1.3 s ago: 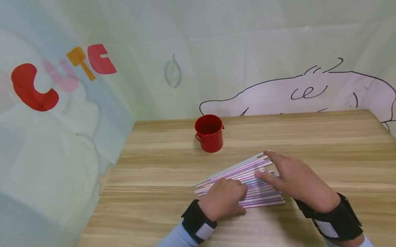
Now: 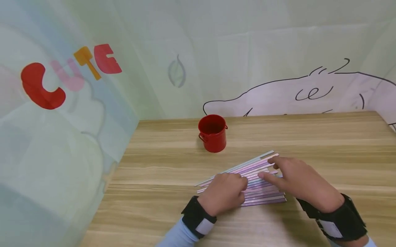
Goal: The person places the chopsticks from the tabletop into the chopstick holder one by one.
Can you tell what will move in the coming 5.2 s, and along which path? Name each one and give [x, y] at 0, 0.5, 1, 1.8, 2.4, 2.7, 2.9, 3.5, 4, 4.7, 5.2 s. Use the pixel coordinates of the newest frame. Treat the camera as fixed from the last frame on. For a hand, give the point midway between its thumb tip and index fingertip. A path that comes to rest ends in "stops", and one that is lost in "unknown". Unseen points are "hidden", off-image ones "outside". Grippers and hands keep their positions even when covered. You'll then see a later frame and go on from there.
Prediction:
pink chopstick: [249, 172] [245, 170] [219, 147] [196, 129] [207, 129] [209, 133] stops
purple chopstick: hidden hidden hidden hidden hidden hidden [240, 205] [240, 203] [237, 199] [249, 169] [252, 169]
left hand: [234, 186] [236, 169] [223, 144] [191, 129] [198, 130] [196, 126] [195, 127] [198, 132] [206, 142] [245, 170] [245, 169]
right hand: [254, 167] [252, 167] [244, 170] [239, 189] [240, 200] [242, 202] [242, 202] [242, 207] [235, 198] [245, 173] [247, 172]

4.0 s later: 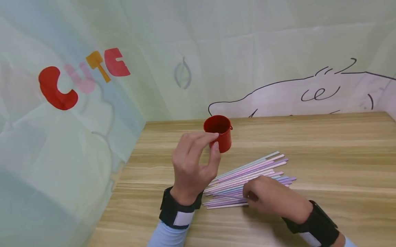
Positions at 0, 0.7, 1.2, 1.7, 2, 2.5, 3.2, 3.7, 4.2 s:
purple chopstick: [241, 198] [252, 169] [256, 168] [254, 166] [258, 159] [222, 143] [209, 130] [213, 132] [213, 133]
left hand: [210, 140] [249, 169] [249, 168] [247, 166] [239, 158] [219, 142] [207, 130] [207, 132] [208, 126]
right hand: [239, 198] [249, 173] [250, 171] [260, 168] [270, 164] [261, 172] [267, 192] [271, 198] [273, 197]

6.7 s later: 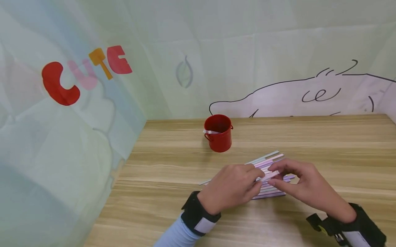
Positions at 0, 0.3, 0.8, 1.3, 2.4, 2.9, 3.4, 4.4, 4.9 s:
pale pink chopstick: [244, 187] [239, 181] [217, 139] [193, 134] [207, 129] [210, 131] stops
purple chopstick: hidden hidden [244, 200] [244, 200] [244, 200] [244, 200] [244, 201] [242, 189] [243, 187]
left hand: [253, 179] [248, 168] [211, 137] [177, 125] [189, 122] [191, 125] [204, 134] [240, 162] [249, 177]
right hand: [262, 178] [261, 184] [265, 191] [267, 193] [273, 193] [273, 194] [270, 194] [262, 181] [260, 179]

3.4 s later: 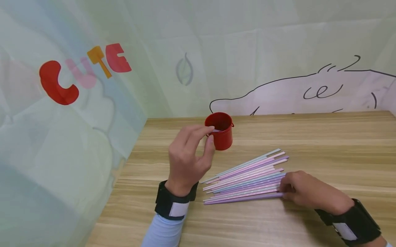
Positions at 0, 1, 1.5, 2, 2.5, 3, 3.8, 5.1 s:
purple chopstick: [246, 199] [244, 188] [245, 185] [245, 184] [243, 183] [238, 171] [226, 161] [215, 130]
left hand: [206, 133] [242, 160] [251, 175] [251, 178] [248, 173] [243, 162] [228, 147] [209, 130]
right hand: [272, 192] [264, 179] [262, 177] [261, 177] [261, 180] [265, 183] [270, 186] [271, 186]

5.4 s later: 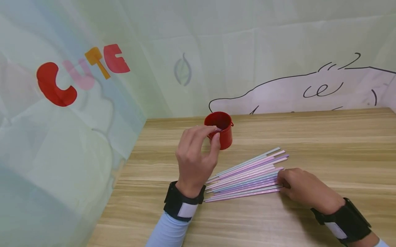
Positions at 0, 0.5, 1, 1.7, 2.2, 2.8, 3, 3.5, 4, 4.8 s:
pink chopstick: [244, 196] [245, 195] [244, 192] [244, 184] [244, 183] [244, 181] [241, 179] [237, 170] [229, 162] [220, 138]
left hand: [209, 132] [221, 141] [239, 154] [246, 165] [252, 178] [247, 173] [246, 170] [243, 162] [233, 152] [213, 141]
right hand: [271, 186] [272, 186] [269, 183] [263, 175] [260, 176] [260, 176] [260, 179] [263, 185] [266, 187] [267, 189]

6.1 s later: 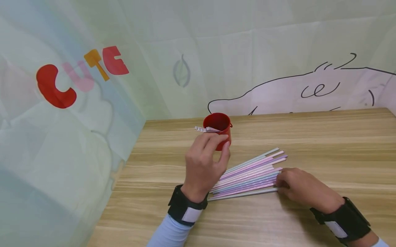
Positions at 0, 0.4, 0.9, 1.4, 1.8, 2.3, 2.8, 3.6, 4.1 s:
pale green chopstick: [244, 194] [243, 193] [243, 190] [244, 183] [243, 182] [242, 180] [240, 176] [227, 159] [221, 138]
left hand: [221, 141] [230, 149] [239, 157] [246, 167] [248, 174] [246, 174] [245, 167] [230, 148] [215, 140]
right hand: [269, 187] [267, 186] [263, 180] [263, 176] [261, 175] [260, 172] [262, 175] [267, 180] [270, 180]

